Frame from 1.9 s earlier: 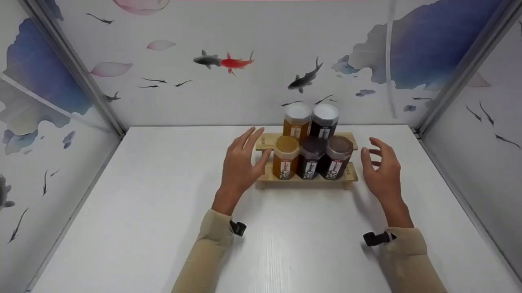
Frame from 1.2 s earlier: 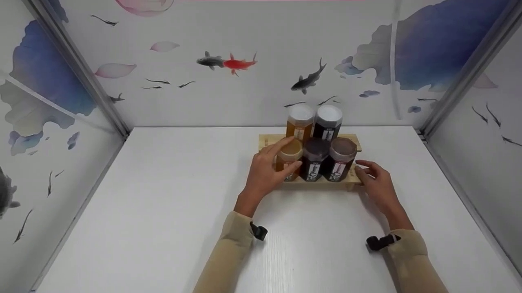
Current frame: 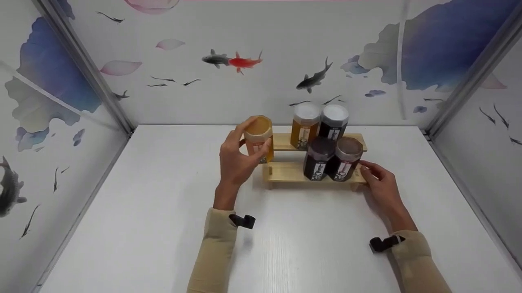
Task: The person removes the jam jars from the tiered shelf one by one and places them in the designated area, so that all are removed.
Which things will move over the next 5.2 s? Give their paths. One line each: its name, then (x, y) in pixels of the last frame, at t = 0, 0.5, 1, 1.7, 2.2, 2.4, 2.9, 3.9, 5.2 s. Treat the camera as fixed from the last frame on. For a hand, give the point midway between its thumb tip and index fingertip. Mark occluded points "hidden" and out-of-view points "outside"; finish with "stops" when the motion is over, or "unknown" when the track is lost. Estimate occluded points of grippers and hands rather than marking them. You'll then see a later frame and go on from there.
orange jam jar with yellow top: (259, 139) (242, 144) (246, 149) (249, 146) stops
dark purple jam jar: (318, 159) (318, 159) (318, 159) (318, 159) (318, 159) (318, 159) (318, 159) (317, 162) (235, 138)
left hand: (267, 131) (249, 135) (254, 142) (257, 139) (252, 138) (257, 131) (321, 143) (329, 160) (244, 132)

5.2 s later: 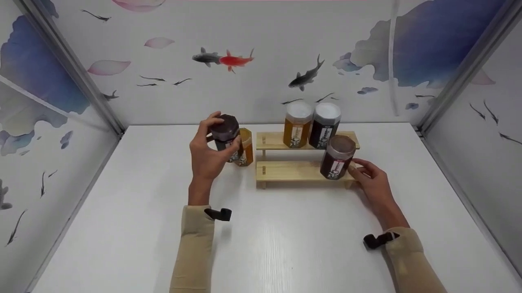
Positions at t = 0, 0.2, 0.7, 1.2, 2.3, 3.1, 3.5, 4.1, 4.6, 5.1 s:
dark purple jam jar: (227, 138) (217, 140) (216, 151) (218, 149) stops
reddish-brown jam jar: (338, 157) (338, 157) (338, 157) (338, 157) (338, 157) (338, 157) (338, 157) (338, 157) (335, 159) (327, 150)
left hand: (236, 132) (225, 133) (222, 143) (221, 142) (236, 127) (314, 151) (330, 154) (340, 153) (338, 154) (330, 147)

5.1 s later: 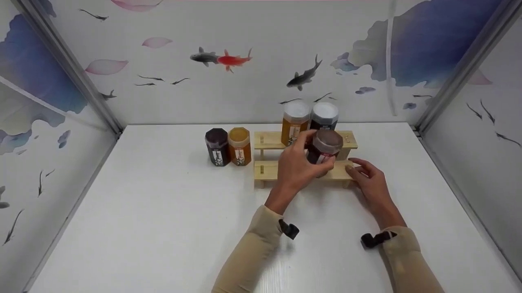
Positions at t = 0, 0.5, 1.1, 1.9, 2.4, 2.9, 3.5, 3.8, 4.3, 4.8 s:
reddish-brown jam jar: (325, 150) (293, 135) (226, 121) (186, 135) (195, 148) stops
left hand: (327, 146) (298, 132) (231, 118) (189, 129) (197, 143) (198, 142) (195, 138) (202, 125) (267, 126) (296, 126)

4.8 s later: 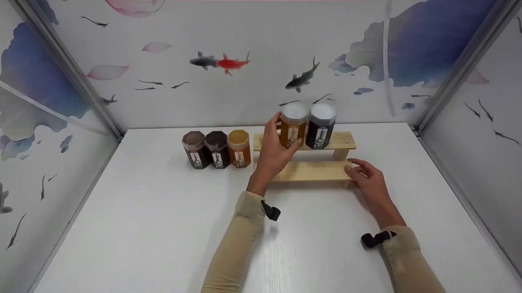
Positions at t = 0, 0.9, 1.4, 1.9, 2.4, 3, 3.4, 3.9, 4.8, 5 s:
amber jam jar with white lid: (293, 125) (279, 137) (246, 141) (234, 158) (240, 167) stops
left hand: (294, 128) (281, 137) (250, 140) (239, 158) (245, 165) (247, 164) (246, 165) (248, 152) (321, 134) (321, 129)

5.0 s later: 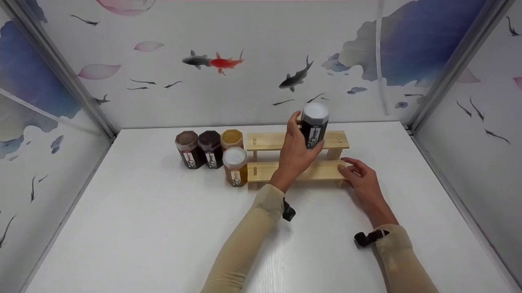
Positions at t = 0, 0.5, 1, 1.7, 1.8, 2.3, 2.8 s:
black jam jar with white lid: (313, 126) (310, 130) (285, 137) (217, 136) (210, 137) (205, 153) (210, 168)
left hand: (314, 128) (314, 130) (289, 136) (222, 135) (216, 135) (210, 152) (213, 167)

